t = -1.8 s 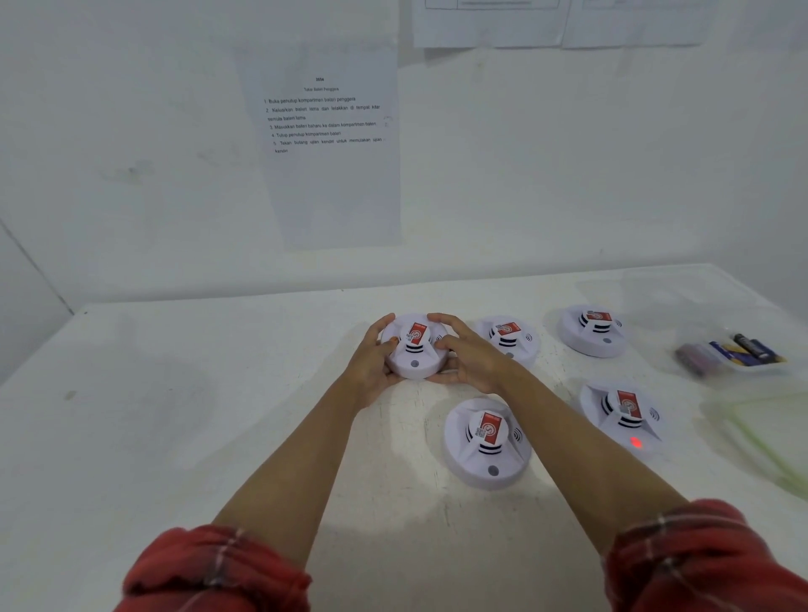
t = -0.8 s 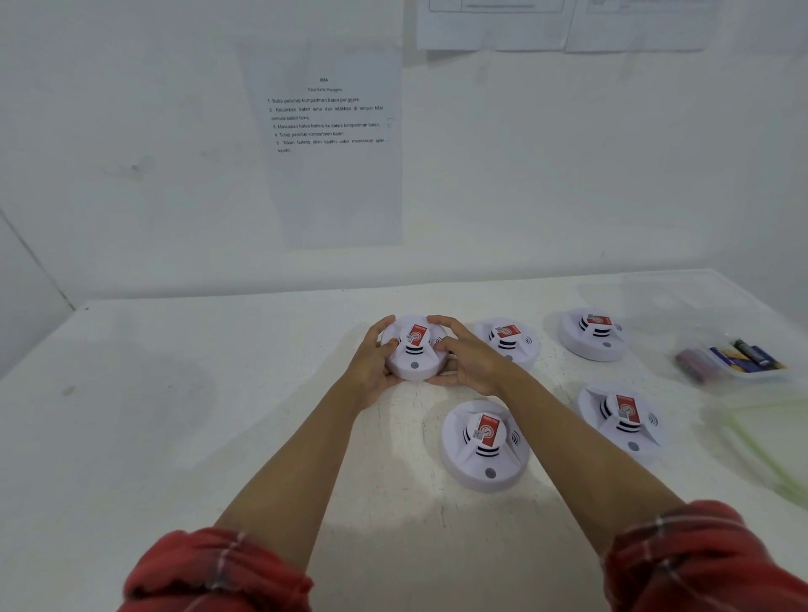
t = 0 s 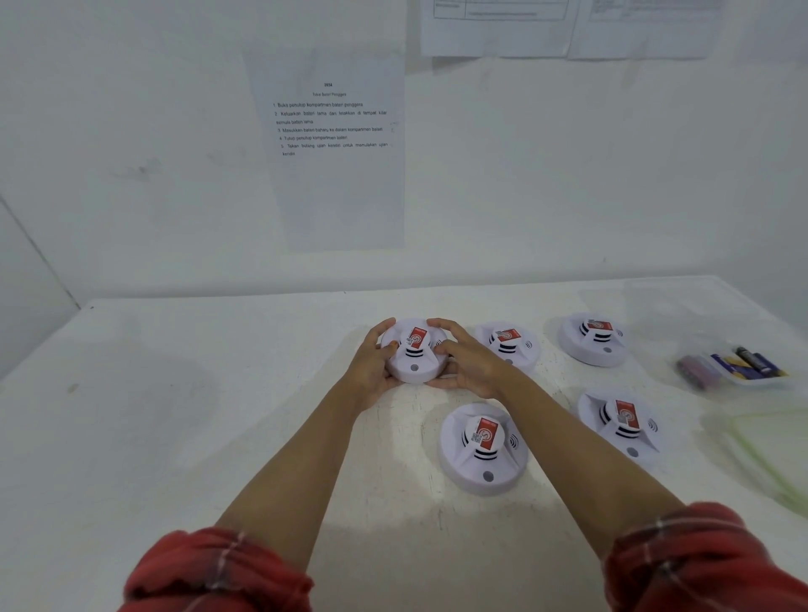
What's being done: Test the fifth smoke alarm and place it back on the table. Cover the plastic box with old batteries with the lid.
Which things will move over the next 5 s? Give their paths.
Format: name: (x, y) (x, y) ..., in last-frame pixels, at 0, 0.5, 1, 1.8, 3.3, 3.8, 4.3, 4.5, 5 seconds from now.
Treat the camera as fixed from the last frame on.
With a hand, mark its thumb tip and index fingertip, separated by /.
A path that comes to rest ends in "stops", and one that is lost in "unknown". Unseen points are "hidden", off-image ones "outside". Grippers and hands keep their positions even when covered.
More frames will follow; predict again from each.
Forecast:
clear plastic lid with green rim: (774, 454) (774, 454) (774, 454) (774, 454) (774, 454) (774, 454) (774, 454) (776, 447) outside
left hand: (397, 345)/(396, 322) (394, 340)/(394, 320) (377, 344)/(380, 323) (401, 319)/(401, 298) (675, 377)/(654, 348) (749, 439)/(735, 401) (726, 467)/(733, 442) (721, 471)/(723, 456) (800, 447)/outside
right hand: (433, 349)/(422, 325) (432, 346)/(430, 319) (421, 355)/(414, 342) (428, 326)/(426, 306) (716, 376)/(686, 345) outside outside outside outside

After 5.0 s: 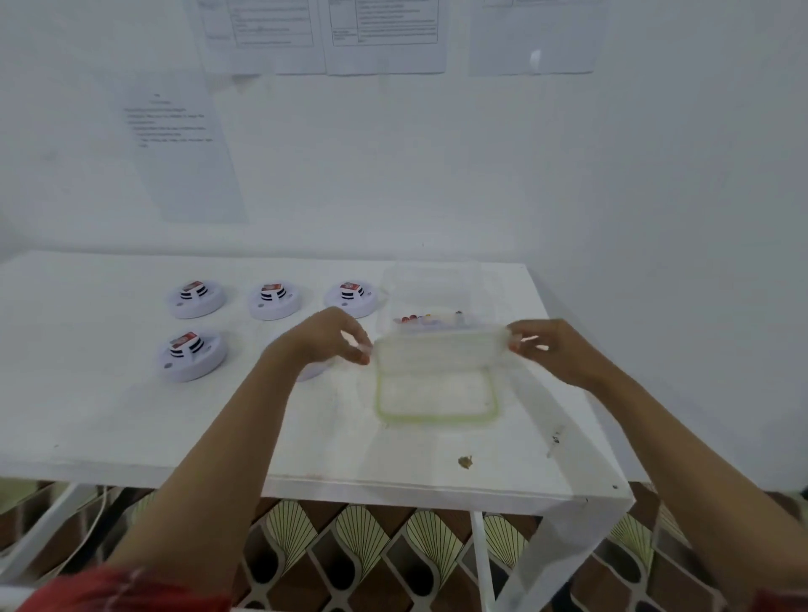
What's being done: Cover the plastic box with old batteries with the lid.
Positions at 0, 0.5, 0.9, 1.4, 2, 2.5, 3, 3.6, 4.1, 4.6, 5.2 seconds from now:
clear plastic lid with green rim: (439, 350) (439, 262) (443, 278) (440, 276) (440, 272) (442, 276) (442, 278) (443, 278) (443, 275) (437, 267) (437, 267)
left hand: (365, 361)/(370, 353) (396, 250)/(390, 257) (404, 264)/(397, 268) (403, 263)/(389, 268) (403, 259)/(387, 268) (412, 262)/(407, 244) (431, 283)/(433, 257) (430, 281)/(436, 256) (433, 272)/(430, 263) (420, 271)/(423, 251) (345, 393)/(385, 367)
right hand: (509, 346)/(498, 343) (479, 248)/(489, 254) (478, 260)/(487, 267) (479, 260)/(486, 262) (477, 257)/(487, 261) (471, 260)/(478, 248) (429, 256)/(433, 258) (430, 255)/(433, 256) (433, 250)/(437, 250) (453, 270)/(447, 258) (530, 398)/(479, 376)

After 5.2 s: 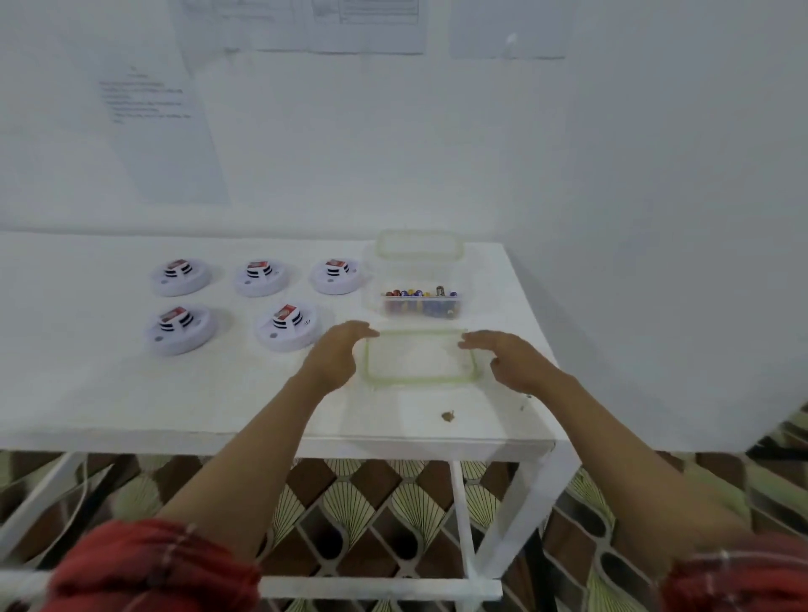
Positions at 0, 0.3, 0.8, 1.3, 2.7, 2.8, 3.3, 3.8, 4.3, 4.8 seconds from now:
clear plastic lid with green rim: (420, 357) (425, 367) (431, 292) (424, 281) (421, 291) (420, 291) (420, 288) (421, 294) (417, 291) (418, 281)
left hand: (335, 359)/(371, 336) (356, 382)/(373, 374) (377, 276)/(374, 287) (382, 271)/(378, 273) (380, 277)/(366, 281) (380, 277)/(371, 282) (428, 293)/(419, 263) (421, 316)/(417, 289) (411, 314)/(407, 273) (397, 308)/(406, 281)
right hand: (505, 359)/(460, 342) (488, 382)/(473, 374) (489, 269)/(480, 267) (459, 265)/(468, 270) (460, 277)/(480, 276) (462, 279)/(476, 276) (432, 264)/(431, 257) (424, 269)/(420, 277) (426, 277)/(423, 265) (437, 309)/(421, 282)

